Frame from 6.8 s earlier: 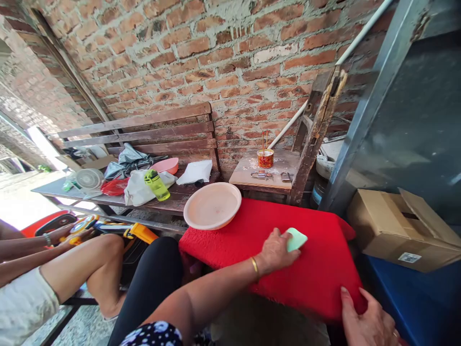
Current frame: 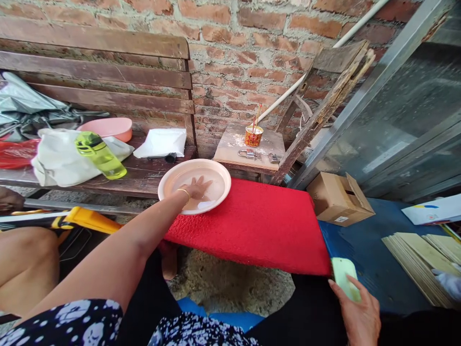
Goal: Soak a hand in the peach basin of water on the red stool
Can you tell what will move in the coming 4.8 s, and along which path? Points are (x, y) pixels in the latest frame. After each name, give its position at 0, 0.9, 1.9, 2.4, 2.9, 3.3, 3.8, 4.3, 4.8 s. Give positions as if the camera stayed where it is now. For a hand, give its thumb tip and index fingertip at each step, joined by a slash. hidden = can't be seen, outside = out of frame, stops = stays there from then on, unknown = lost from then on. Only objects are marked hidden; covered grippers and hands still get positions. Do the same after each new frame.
light green scrub brush: (346, 279) hidden (290, 283) (277, 276) (271, 272) (257, 283) (258, 269) (232, 286) (241, 241)

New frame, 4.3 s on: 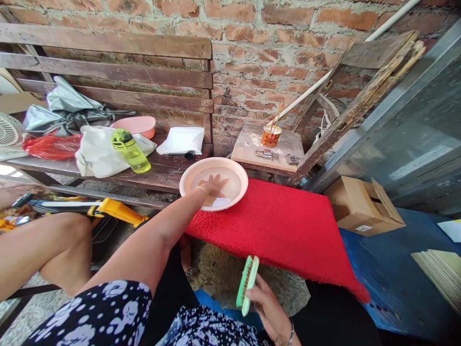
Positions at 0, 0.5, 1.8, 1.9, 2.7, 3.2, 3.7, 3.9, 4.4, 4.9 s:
light green scrub brush: (248, 284) (256, 240) (311, 246) (276, 237) (283, 237) (328, 239) (250, 228) (295, 229) (265, 225) (348, 242)
right hand: (247, 291)/(242, 278) (257, 252)/(261, 231) (305, 253)/(310, 246) (274, 245)/(277, 235) (279, 243)/(282, 236) (318, 240)/(325, 239) (250, 233)/(252, 228) (291, 233)/(295, 232) (264, 231)/(267, 228) (334, 236)/(346, 242)

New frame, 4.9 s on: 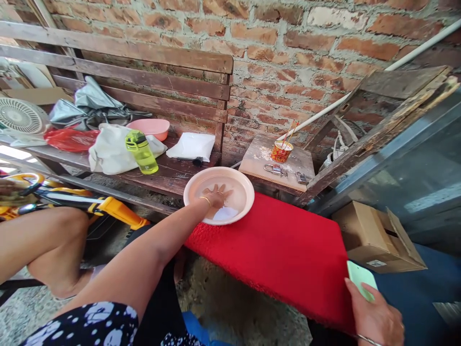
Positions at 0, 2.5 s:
light green scrub brush: (362, 281) (302, 264)
left hand: (226, 213)/(233, 191) (341, 216)/(337, 229)
right hand: (346, 271)/(358, 279) (295, 273)/(298, 267)

